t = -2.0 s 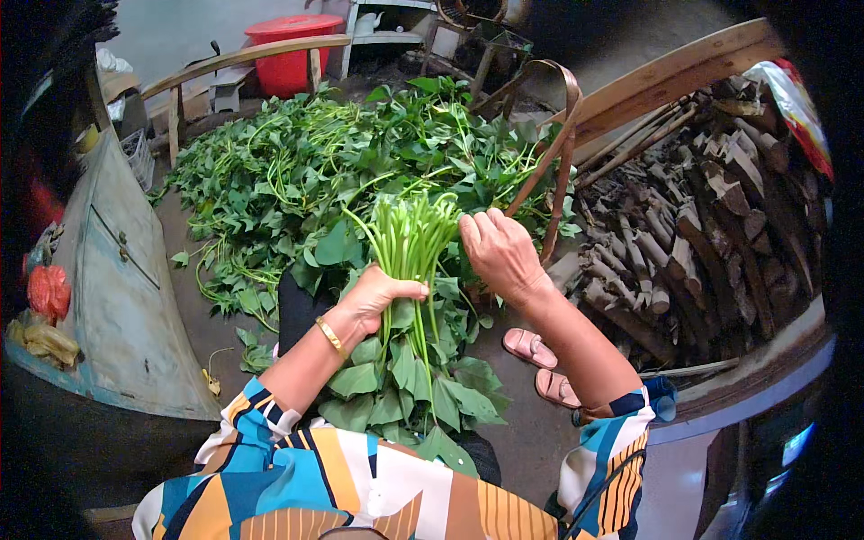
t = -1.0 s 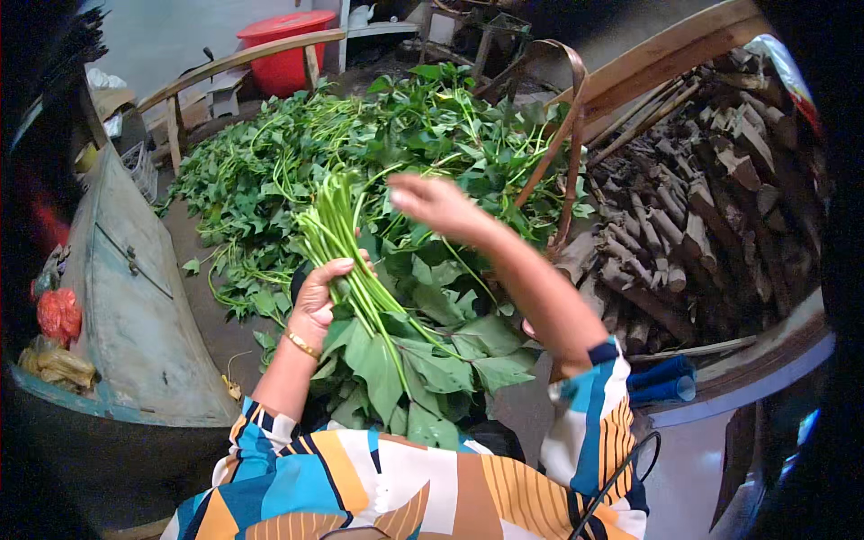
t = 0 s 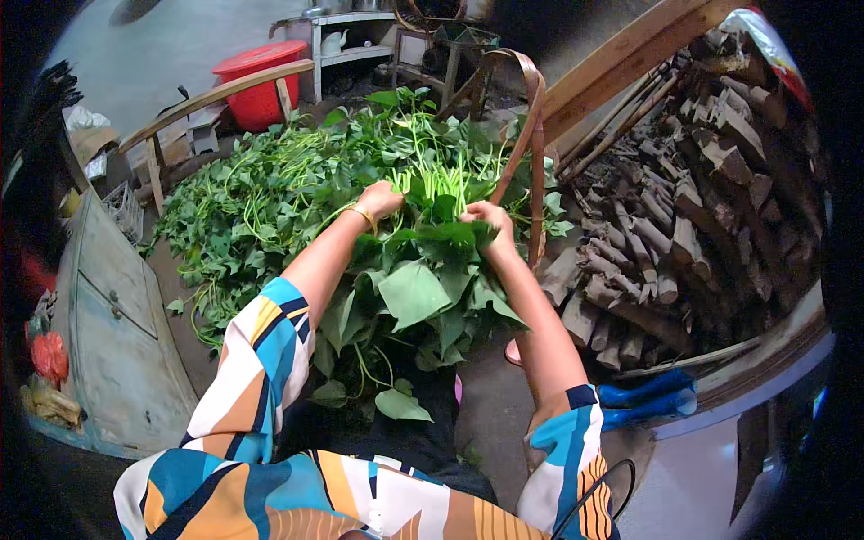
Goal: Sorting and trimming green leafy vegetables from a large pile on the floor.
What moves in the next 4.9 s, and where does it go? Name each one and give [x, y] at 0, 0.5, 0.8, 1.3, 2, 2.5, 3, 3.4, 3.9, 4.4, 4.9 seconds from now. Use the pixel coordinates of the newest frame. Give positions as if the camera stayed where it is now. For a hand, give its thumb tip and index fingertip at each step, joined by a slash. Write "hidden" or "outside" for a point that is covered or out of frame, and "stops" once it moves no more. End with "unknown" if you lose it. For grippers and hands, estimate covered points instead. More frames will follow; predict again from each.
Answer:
large bunch of leafy green stalks: [429, 229] [403, 232] stops
bundle of trimmed green stems: hidden [427, 164] [274, 214] [207, 301] [267, 307] [247, 323] [232, 321] [236, 323] [242, 319] [209, 325] [211, 328]
left hand: [408, 195]/[397, 195] [411, 122]/[445, 139] [236, 145]/[256, 140] [153, 276]/[159, 259] [234, 269]/[245, 258] [205, 271]/[211, 265] [184, 274]/[189, 274] [207, 276]/[209, 266] [200, 274]/[215, 282] [183, 279]/[183, 280] [171, 291]/[172, 294]
right hand: [466, 212]/[465, 208] [439, 188]/[425, 190] [346, 313]/[343, 326] [336, 222]/[340, 225] [345, 239]/[353, 234] [332, 348]/[332, 341] [377, 162]/[386, 169] [398, 206]/[409, 203] [314, 369]/[323, 359] [344, 330]/[354, 330] [348, 124]/[353, 122]

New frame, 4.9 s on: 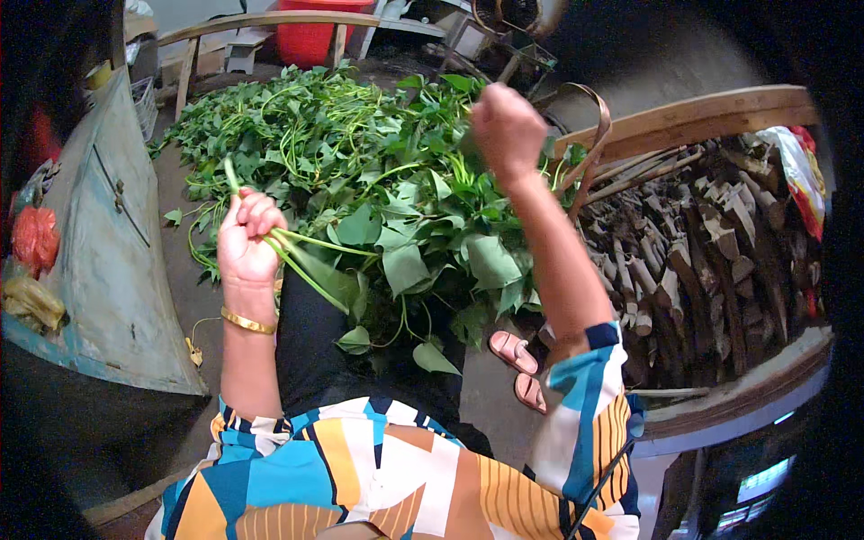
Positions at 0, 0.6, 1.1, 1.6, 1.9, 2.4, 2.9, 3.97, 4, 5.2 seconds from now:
bundle of trimmed green stems: [273, 240] [286, 248] [349, 243] [371, 274] [370, 268] [358, 257] [280, 247] [402, 231] [400, 231] [326, 270]
left hand: [236, 188]/[241, 190] [256, 194]/[262, 195] [342, 189]/[355, 183] [369, 219]/[380, 222] [367, 212]/[391, 206] [354, 210]/[365, 210] [242, 193]/[255, 192] [423, 190]/[432, 189] [420, 192]/[431, 188] [360, 283]/[365, 269]
right hand: [486, 103]/[491, 103] [493, 207]/[507, 197] [496, 223]/[497, 218] [475, 272]/[477, 258] [439, 300]/[436, 288] [428, 285]/[430, 283] [414, 126]/[434, 113] [451, 243]/[456, 239] [449, 244]/[453, 241] [482, 281]/[470, 291]

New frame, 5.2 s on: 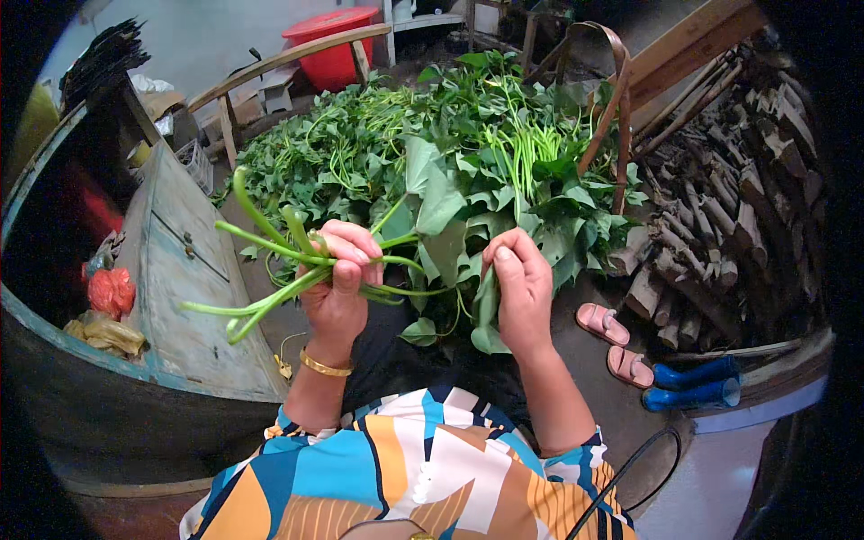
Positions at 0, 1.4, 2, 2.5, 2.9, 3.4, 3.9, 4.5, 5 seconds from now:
bundle of trimmed green stems: [317, 263] [317, 266] [343, 259] [336, 248] [290, 248] [317, 259] [380, 256] [432, 277] [393, 249]
left hand: [344, 269]/[360, 257] [282, 231]/[315, 261] [326, 218]/[346, 243] [327, 219]/[346, 239] [278, 227]/[296, 231] [310, 227]/[317, 227] [382, 216]/[397, 211] [453, 256]/[455, 248] [404, 235]/[417, 244]
right hand: [501, 249]/[492, 261] [443, 273]/[429, 280] [428, 278]/[421, 288] [410, 288]/[408, 297] [386, 165]/[391, 163] [517, 188]/[537, 188] [527, 207]/[534, 210] [450, 285]/[442, 298] [455, 292]/[451, 304]

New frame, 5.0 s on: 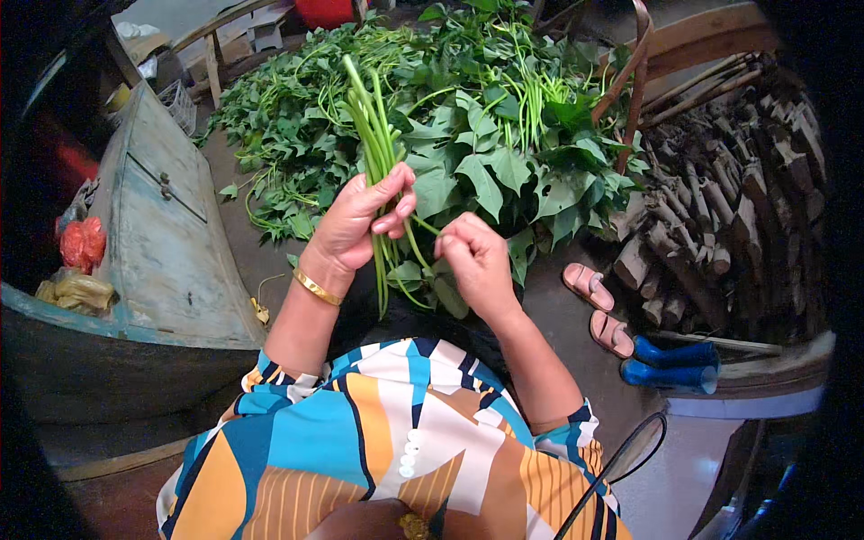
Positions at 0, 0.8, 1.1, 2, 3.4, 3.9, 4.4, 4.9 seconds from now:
bundle of trimmed green stems: [385, 182] [305, 165] [262, 178] [318, 185] [258, 196] [293, 188] [337, 189] [274, 187]
left hand: [398, 167]/[412, 179] [303, 140]/[322, 159] [242, 146]/[260, 170] [316, 156]/[331, 156] [239, 173]/[254, 170] [289, 162]/[304, 159] [335, 162]/[352, 156] [271, 161]/[285, 159]
right hand: [450, 236]/[444, 249] [432, 240]/[433, 236] [380, 123]/[377, 128] [484, 176]/[494, 177] [462, 66]/[457, 53] [540, 109]/[549, 107] [400, 222]/[413, 219] [392, 105]/[394, 119]

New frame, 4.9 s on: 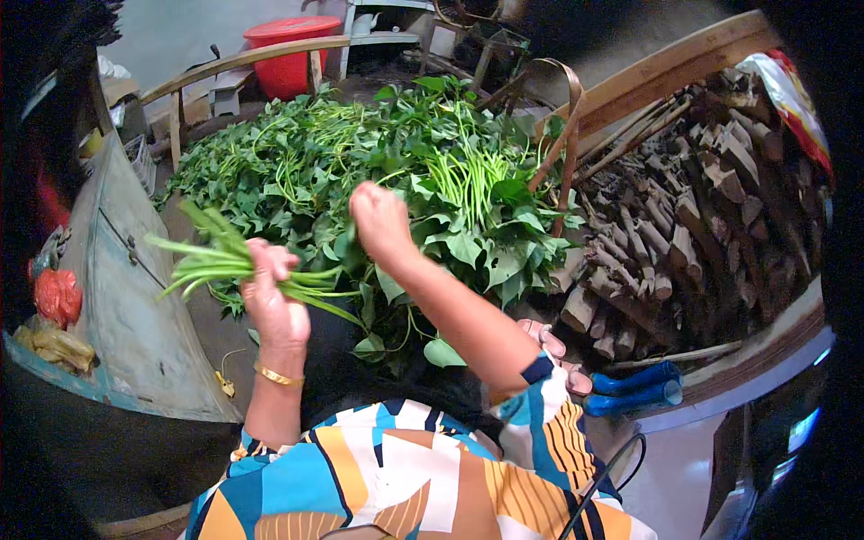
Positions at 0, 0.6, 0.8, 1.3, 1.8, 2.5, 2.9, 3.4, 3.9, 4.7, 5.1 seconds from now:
bundle of trimmed green stems: [259, 270] [250, 274] [245, 275] [260, 272] [310, 274] [271, 267] [276, 265] [242, 260] [255, 270] [242, 283] [227, 274]
left hand: [256, 246]/[268, 244] [240, 251]/[248, 249] [240, 250]/[246, 250] [263, 247]/[266, 241] [322, 258]/[323, 250] [260, 243]/[272, 233] [267, 239]/[279, 230] [232, 233]/[234, 229] [250, 245]/[245, 238] [247, 258]/[237, 245] [193, 250]/[198, 247]
right hand: [357, 195]/[358, 207] [428, 190]/[449, 185] [448, 192]/[458, 187] [465, 160]/[461, 161] [339, 308]/[335, 267] [414, 314]/[415, 308] [435, 273]/[437, 272] [448, 277]/[446, 285] [363, 300]/[373, 295] [382, 314]/[382, 313] [398, 293]/[396, 274]

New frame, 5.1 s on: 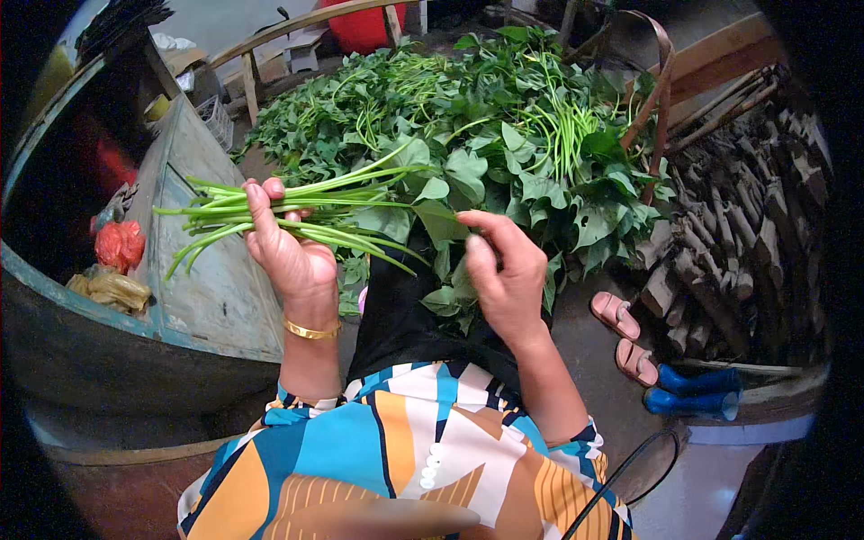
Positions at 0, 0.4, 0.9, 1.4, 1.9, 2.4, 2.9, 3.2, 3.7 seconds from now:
bundle of trimmed green stems: [286, 212] [322, 211] [312, 211] [344, 217] [336, 210] [319, 214] [332, 218] [310, 215] [314, 217]
left hand: [250, 188]/[257, 186] [290, 179]/[298, 178] [263, 185]/[273, 188] [304, 180]/[315, 186] [289, 179]/[296, 181] [276, 178]/[286, 177] [303, 179]/[314, 178] [274, 187]/[279, 192] [272, 182]/[278, 186]
right hand: [471, 242]/[470, 221] [448, 241]/[457, 236] [469, 234]/[471, 223] [442, 225]/[456, 221] [439, 257]/[436, 257] [453, 250]/[445, 216] [452, 257]/[452, 248] [512, 242]/[502, 255] [468, 232]/[471, 186]

